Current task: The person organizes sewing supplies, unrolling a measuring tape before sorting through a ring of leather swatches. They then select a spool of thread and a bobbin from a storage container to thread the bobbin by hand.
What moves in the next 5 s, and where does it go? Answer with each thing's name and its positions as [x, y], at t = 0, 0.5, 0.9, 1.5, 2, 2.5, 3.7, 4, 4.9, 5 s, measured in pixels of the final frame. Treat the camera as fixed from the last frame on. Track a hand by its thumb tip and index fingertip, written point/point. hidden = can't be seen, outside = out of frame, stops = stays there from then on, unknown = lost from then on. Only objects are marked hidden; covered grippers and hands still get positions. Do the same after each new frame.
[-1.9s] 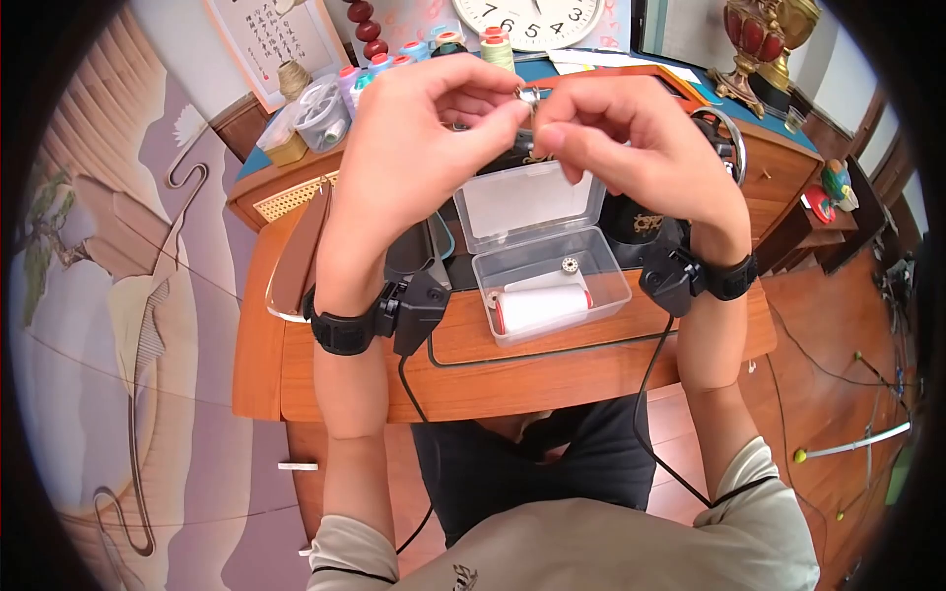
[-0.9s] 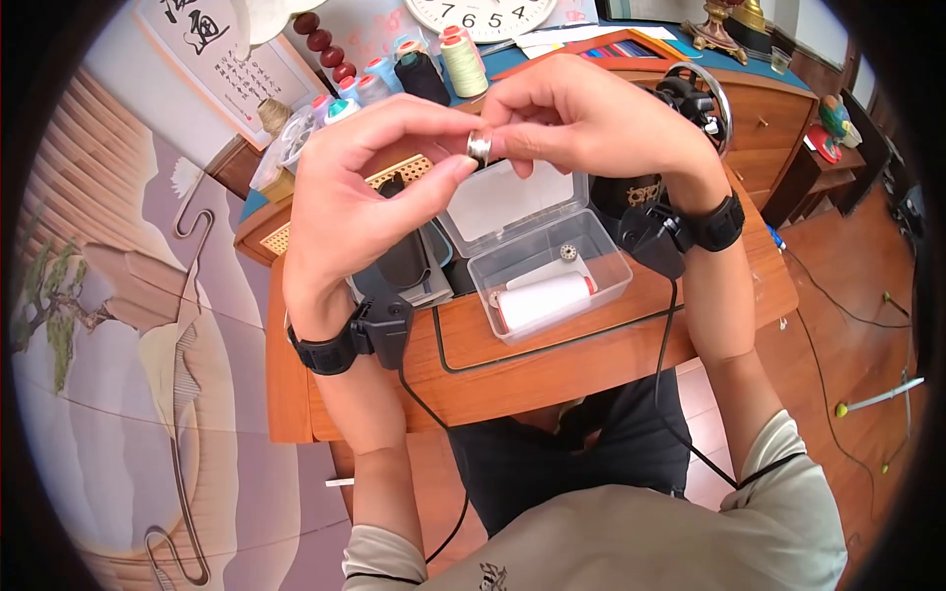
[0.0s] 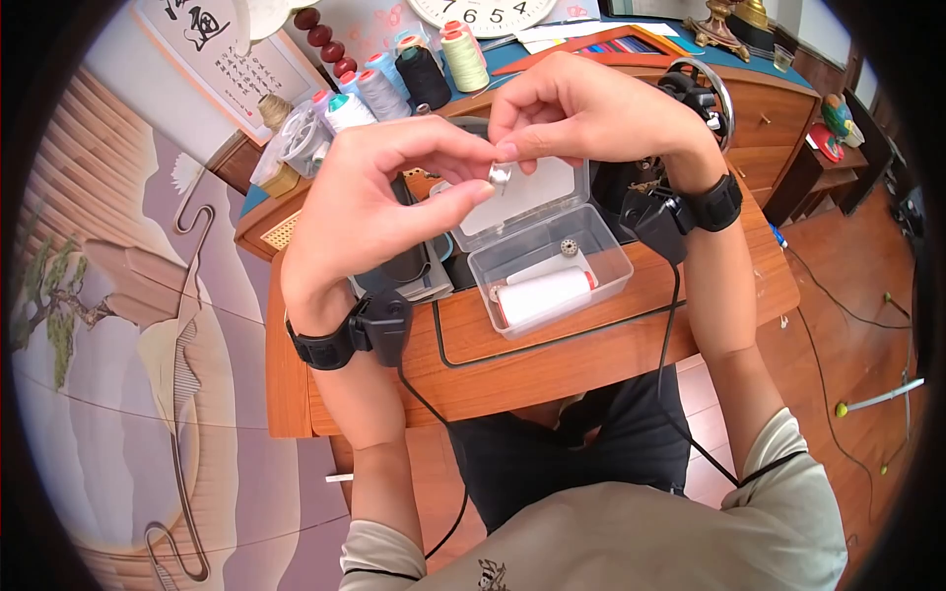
small metal bobbin: [500, 173] [483, 122] [509, 154] [485, 143] [464, 141] [444, 114] [468, 151] [454, 120] [485, 188] [483, 180]
left hand: [475, 179]/[488, 146] [468, 136]/[474, 107] [502, 170]/[498, 152] [468, 148]/[475, 118] [457, 149]/[451, 137] [445, 122]/[431, 112] [462, 172]/[457, 151] [446, 138]/[447, 109] [461, 202]/[473, 175] [458, 196]/[470, 173]
right hand: [502, 149]/[514, 161] [509, 174]/[500, 184] [525, 139]/[540, 149] [527, 177]/[500, 183] [523, 163]/[473, 145] [509, 179]/[463, 129] [518, 186]/[497, 207] [504, 220]/[491, 242] [512, 83]/[482, 92] [521, 63]/[487, 70]

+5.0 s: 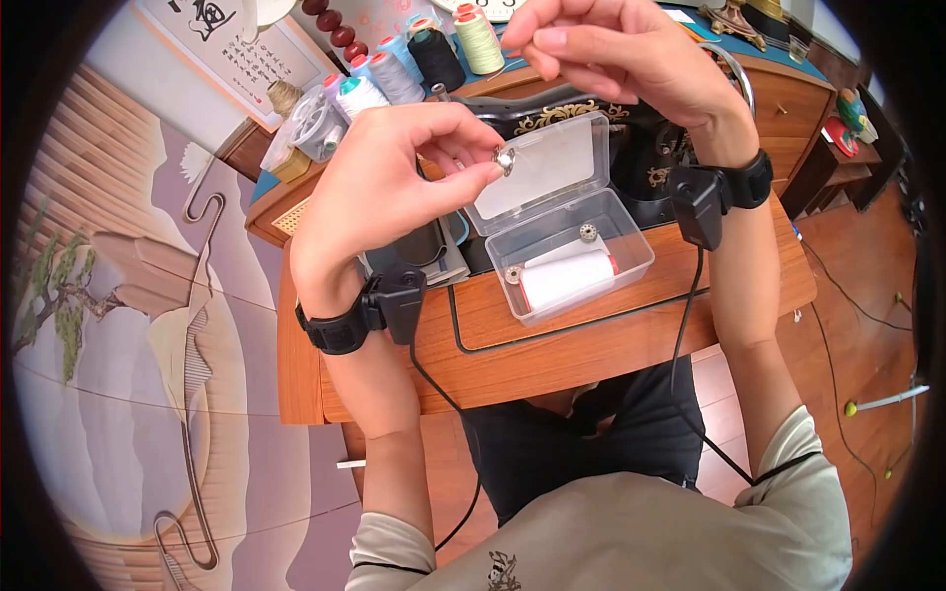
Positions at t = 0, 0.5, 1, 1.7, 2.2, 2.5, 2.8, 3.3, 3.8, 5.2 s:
small metal bobbin: [504, 158] [483, 129] [456, 148] [459, 120] [461, 102] [483, 125] [486, 113] [470, 92] [448, 67] [459, 58]
left hand: [479, 174]/[490, 151] [467, 146]/[478, 107] [431, 164]/[451, 113] [476, 130]/[475, 111] [441, 112]/[451, 77] [466, 140]/[478, 111] [478, 120]/[480, 101] [475, 88]/[481, 54] [440, 81]/[441, 56] [461, 73]/[445, 41]
right hand: [546, 36]/[509, 44] [509, 116]/[479, 117] [501, 123]/[504, 140] [493, 114]/[496, 138] [496, 127]/[498, 144] [509, 60]/[510, 85] [485, 76]/[485, 107] [494, 62]/[475, 90] [499, 58]/[475, 83] [482, 66]/[475, 46]

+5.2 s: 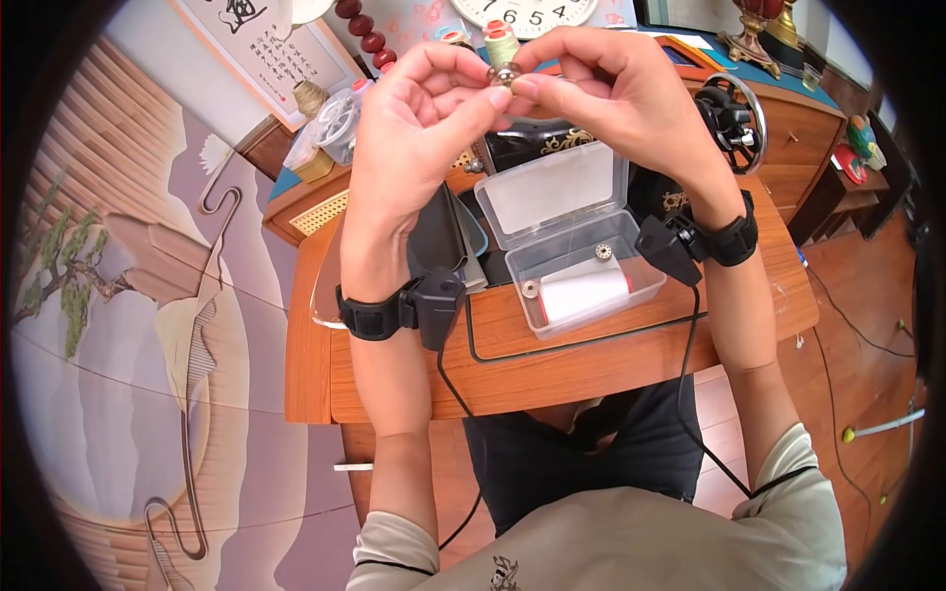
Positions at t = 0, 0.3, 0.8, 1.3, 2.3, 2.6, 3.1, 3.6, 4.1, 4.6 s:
small metal bobbin: [504, 78] [512, 95] [513, 85] [501, 90] [502, 87] [507, 94] [504, 92] [504, 104] stops
left hand: [506, 93]/[492, 61] [511, 105]/[495, 84] [509, 102]/[501, 67] [506, 105]/[499, 74] [501, 99]/[492, 71] [505, 109]/[495, 84] [504, 108]/[496, 84] [504, 120]/[493, 95] [501, 123]/[494, 106] [508, 116]/[499, 90]
right hand: [525, 89]/[518, 68] [528, 102]/[524, 83] [528, 95]/[525, 72] [528, 101]/[522, 81] [523, 96]/[517, 76] [529, 99]/[521, 79] [530, 102]/[528, 87] [526, 119]/[526, 104] [529, 121]/[532, 106] [532, 116]/[528, 100]

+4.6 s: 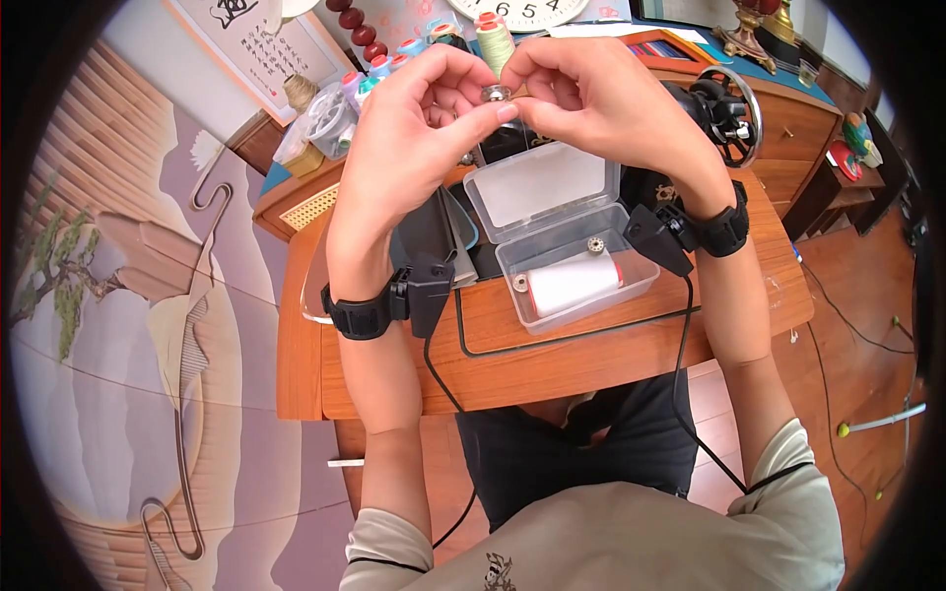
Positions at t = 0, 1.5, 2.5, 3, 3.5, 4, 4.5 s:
small metal bobbin: [497, 95] [513, 70] [504, 78] [489, 72] [475, 66] [500, 134] [463, 169]
left hand: [497, 107]/[487, 81] [512, 88]/[500, 71] [523, 98]/[512, 112] [491, 76]/[496, 95] [482, 75]/[475, 71] [481, 140]/[496, 122] [457, 183]/[466, 160]
right hand: [521, 106]/[517, 90] [523, 60]/[504, 52] [504, 66]/[477, 61] [517, 74]/[495, 55] [491, 69]/[489, 55] [506, 116]/[504, 120] [502, 185]/[499, 187]

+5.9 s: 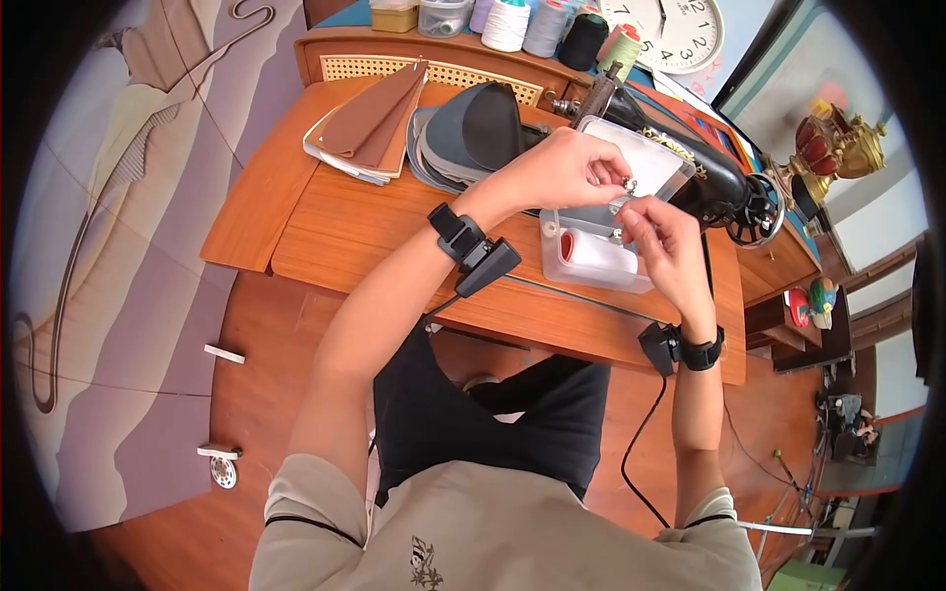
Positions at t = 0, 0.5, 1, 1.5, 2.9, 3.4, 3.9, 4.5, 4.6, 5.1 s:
clear plastic box with hinged lid: [597, 248] [597, 248] [597, 248] [597, 248] [597, 248] [602, 246] [598, 245] [584, 247] [581, 245] [579, 236]
left hand: [618, 196]/[628, 181] [625, 192]/[631, 176] [625, 202]/[637, 186] [621, 215]/[631, 203] [585, 218]/[595, 213] [576, 106]/[587, 103] [606, 272]/[625, 212] [579, 300]/[620, 230] [573, 297]/[620, 228] [585, 289]/[649, 240]
right hand: [631, 212]/[626, 219] [623, 222]/[619, 228] [627, 220]/[624, 223] [638, 211]/[634, 215] [661, 193]/[659, 182] [668, 222]/[672, 215] [631, 276]/[640, 221] [666, 196]/[626, 214] stops

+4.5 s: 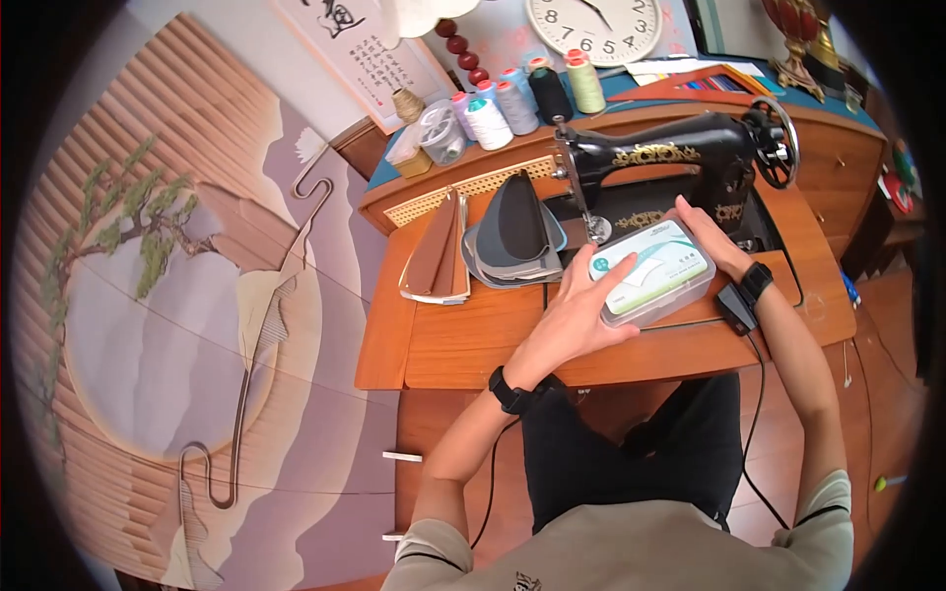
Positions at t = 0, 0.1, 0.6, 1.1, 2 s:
clear plastic box with hinged lid: [650, 275] [648, 274] [646, 267] [633, 272] [562, 273]
left hand: [630, 335]/[635, 260] [626, 334]/[634, 259] [639, 321]/[674, 250] [627, 324]/[636, 242] [549, 323]/[522, 253]

